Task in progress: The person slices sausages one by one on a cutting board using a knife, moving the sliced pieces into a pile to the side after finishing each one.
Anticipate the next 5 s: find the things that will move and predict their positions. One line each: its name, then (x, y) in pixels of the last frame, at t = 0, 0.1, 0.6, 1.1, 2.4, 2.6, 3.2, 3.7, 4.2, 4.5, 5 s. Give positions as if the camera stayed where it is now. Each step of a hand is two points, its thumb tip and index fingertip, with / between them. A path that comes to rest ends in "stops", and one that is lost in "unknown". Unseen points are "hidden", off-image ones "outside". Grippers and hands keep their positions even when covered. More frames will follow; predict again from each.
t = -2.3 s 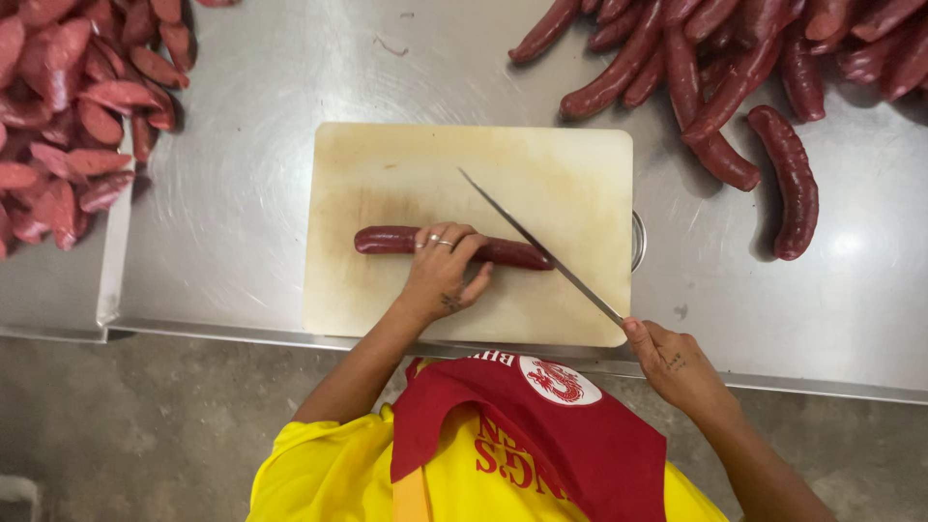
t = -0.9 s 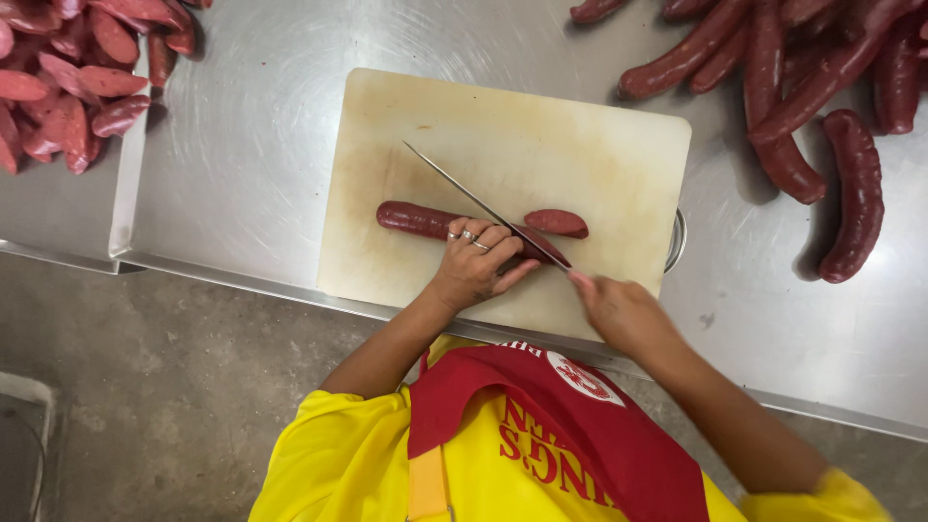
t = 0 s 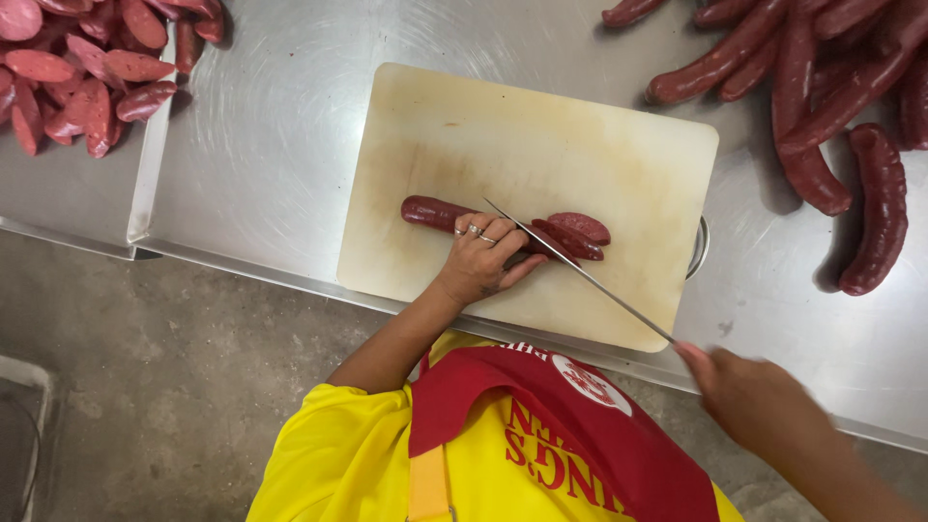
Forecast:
long kitchen knife: (615, 300) (557, 256) (630, 313) (543, 240) (494, 202) (575, 276) (501, 226) (486, 225) (606, 297) (637, 296) (522, 224)
dark red sausage: (502, 228) (502, 227) (517, 230) (522, 231) (549, 225) (557, 226) (555, 226) (553, 224) (514, 210) (567, 223) (425, 107)
left hand: (541, 257)/(524, 243) (538, 257)/(523, 243) (530, 254)/(518, 245) (514, 251)/(504, 240) (488, 246)/(495, 230) (490, 239)/(489, 221) (474, 238)/(473, 222) (473, 237)/(471, 222) (431, 196)/(425, 180) (542, 163)/(534, 136) (479, 138)/(427, 82)
right hand: (709, 375)/(679, 327) (615, 302)/(634, 331) (723, 394)/(699, 353) (599, 290)/(611, 293) (547, 240)/(562, 270) (660, 350)/(645, 316) (564, 280)/(571, 274) (533, 263)/(552, 289) (664, 337)/(659, 394) (682, 342)/(657, 389) (547, 218)/(553, 281)

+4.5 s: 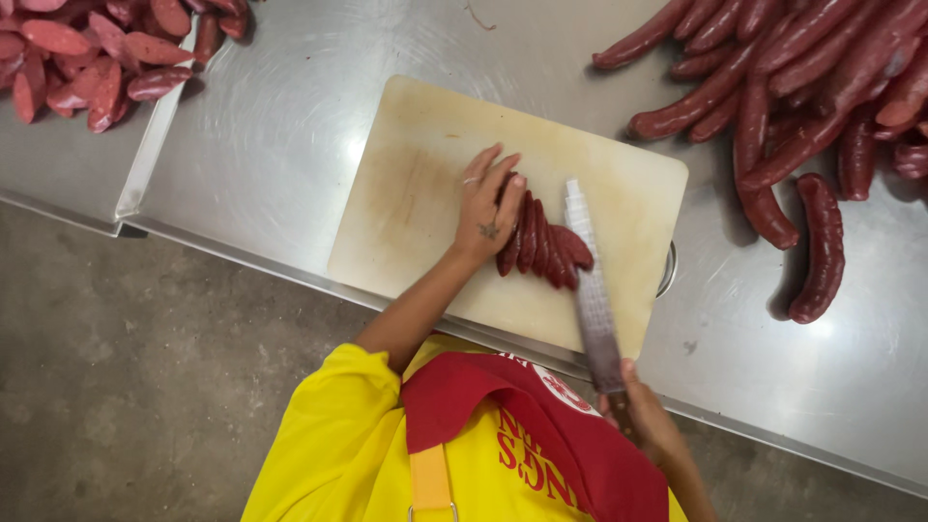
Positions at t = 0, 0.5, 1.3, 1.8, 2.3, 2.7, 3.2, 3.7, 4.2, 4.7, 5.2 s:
long kitchen knife: (597, 319) (497, 238) (620, 209) (720, 334) (669, 283) (584, 319) (626, 361) (602, 364) (572, 372) (487, 279) (553, 362)
dark red sausage: (538, 241) (420, 122) hidden hidden hidden hidden hidden hidden hidden hidden hidden
slender dark red sausage: (645, 35) (645, 35) (645, 35) outside (636, 263) (521, 268) (490, 230) (463, 274) (441, 260) (433, 258) (432, 255)
left hand: (519, 185)/(515, 161) (466, 155)/(424, 100) (519, 27)/(518, 4) (657, 39)/outside (546, 269)/(523, 247) (507, 298)/(531, 278) (516, 292)/(517, 279) (496, 320)/(492, 296) (490, 314)/(494, 310) (490, 312)/(495, 303) (481, 305)/(481, 293)
right hand: (634, 364)/(610, 408) (520, 233)/(521, 293) (598, 283)/(598, 300) (647, 381)/(646, 385) (648, 366)/(639, 386) (635, 382)/(623, 411) (686, 429)/(704, 455) (643, 405)/(648, 436) (631, 430)/(649, 453) (540, 332)/(553, 358) (602, 413)/(615, 431)

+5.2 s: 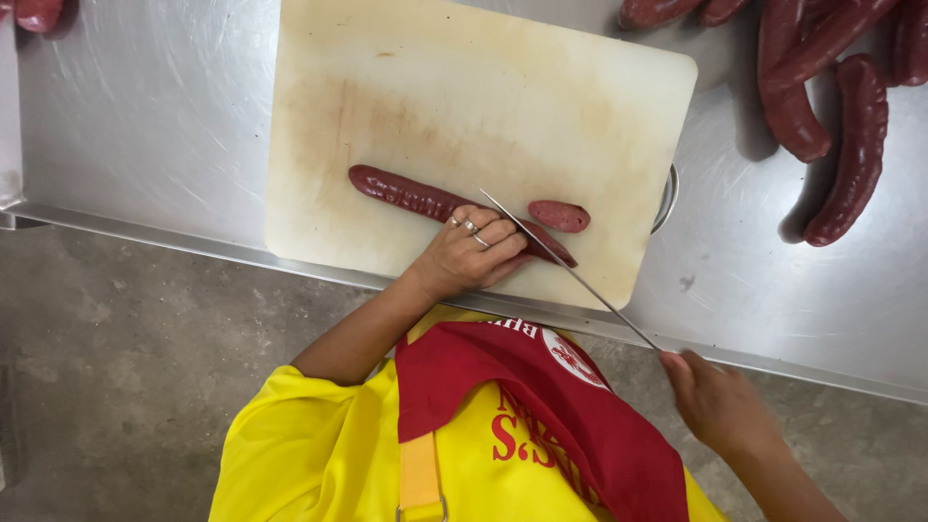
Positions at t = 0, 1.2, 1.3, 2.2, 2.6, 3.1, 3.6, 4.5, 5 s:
long kitchen knife: (602, 300) (555, 247) (587, 279) (559, 269) (510, 221) (452, 179) (526, 259) (632, 246) (522, 227)
slender dark red sausage: (464, 212) (485, 225) (488, 222) (505, 220) (507, 212) (516, 210) (525, 209) (528, 202) (436, 129)
left hand: (521, 254)/(521, 242) (501, 246)/(497, 236) (498, 246)/(497, 235) (489, 240)/(486, 224) (473, 234)/(470, 221) (480, 237)/(478, 222) (459, 227)/(460, 214) (504, 115)/(506, 102) (471, 147)/(411, 85)
right hand: (665, 353)/(676, 365) (612, 307)/(617, 296) (655, 337)/(660, 357) (614, 333)/(617, 317) (578, 275)/(589, 290) (510, 237)/(527, 254) (586, 332)/(587, 314) (660, 299)/(627, 345) (555, 231)/(550, 294)

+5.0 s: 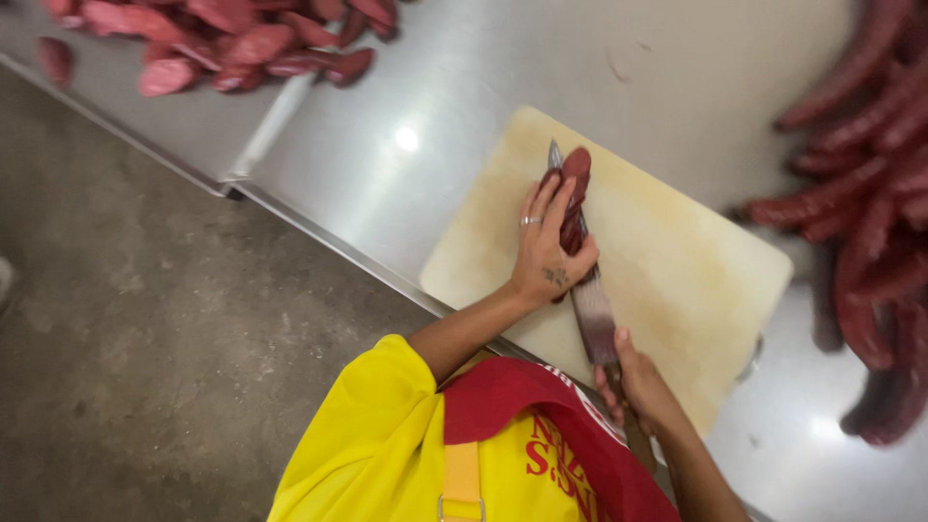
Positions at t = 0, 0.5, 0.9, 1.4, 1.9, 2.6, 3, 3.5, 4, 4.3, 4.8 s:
long kitchen knife: (593, 312) (539, 80) (699, 280) (751, 405) (766, 371) (662, 337) (649, 359) (603, 330) (602, 342) (610, 315) (622, 330)
red sausage with a blackened tip: (856, 67) (856, 67) (856, 67) outside outside (627, 286) (607, 284) (601, 303) (591, 293) stops
right hand: (622, 323)/(600, 378) (581, 116)/(554, 188) (705, 345)/(644, 365) (720, 459)/(660, 452) (743, 440)/(678, 434) (681, 419)/(642, 442) (683, 430)/(652, 468) (617, 413)/(631, 424) (598, 417)/(610, 434) (604, 383)/(617, 410) (621, 392)/(618, 422)

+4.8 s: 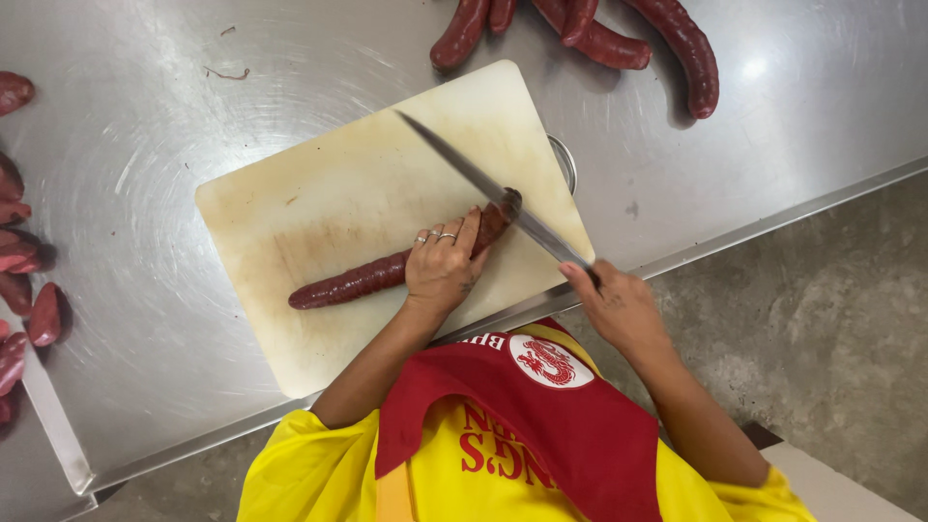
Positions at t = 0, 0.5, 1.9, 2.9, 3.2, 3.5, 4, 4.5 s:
long kitchen knife: (525, 220) (544, 232) (530, 239) (581, 232) (568, 219) (556, 234) (619, 232) (452, 229)
red sausage with a blackened tip: (409, 265) (410, 270) (421, 258) (425, 265) (410, 267) (364, 275) (348, 276) (342, 275)
blackened sausage scrap: (510, 203) (526, 158) (607, 118) stops
thin reddish-brown sausage scrap: hidden hidden hidden (579, 196) (630, 188) stops
left hand: (486, 244)/(473, 207) (489, 240)/(464, 205) (498, 227)/(480, 192) (505, 249)/(491, 205) (510, 261)/(482, 228) (475, 255)/(459, 242) (470, 258)/(457, 258) (470, 261)/(456, 263)
right hand: (568, 269)/(596, 287) (596, 285)/(602, 323) (568, 313)/(589, 323) (616, 294)/(612, 343) (631, 278)/(629, 313) (629, 275)/(652, 299) (712, 236)/(755, 250) (542, 233)/(565, 234)

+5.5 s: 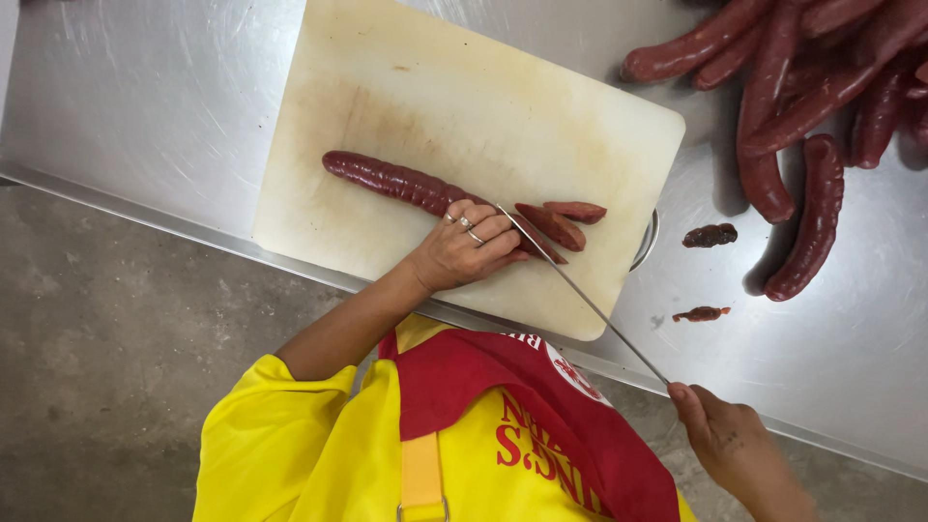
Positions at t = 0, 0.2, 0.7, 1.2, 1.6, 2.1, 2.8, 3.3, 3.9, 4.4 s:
long kitchen knife: (609, 323) (535, 238) (607, 311) (532, 216) (528, 221) (604, 288) (582, 276) (515, 219) (454, 190) (556, 286)
red sausage with a blackened tip: (452, 202) (453, 199) (465, 203) (480, 200) (482, 198) (495, 204) (504, 204) stops
left hand: (523, 252)/(514, 239) (521, 253)/(513, 240) (511, 244)/(502, 232) (502, 233)/(491, 215) (503, 230)/(492, 212) (495, 225)/(481, 211) (483, 223)/(469, 208) (460, 222)/(454, 204) (443, 224)/(439, 205) (430, 217)/(420, 195)
right hand: (669, 377)/(674, 403) (592, 306)/(594, 301) (662, 372)/(666, 368) (601, 284)/(597, 285) (587, 285)/(582, 278) (681, 351)/(680, 348) (666, 344)/(638, 308) (589, 292)/(573, 266) (516, 253)/(521, 244) (628, 338)/(646, 379)

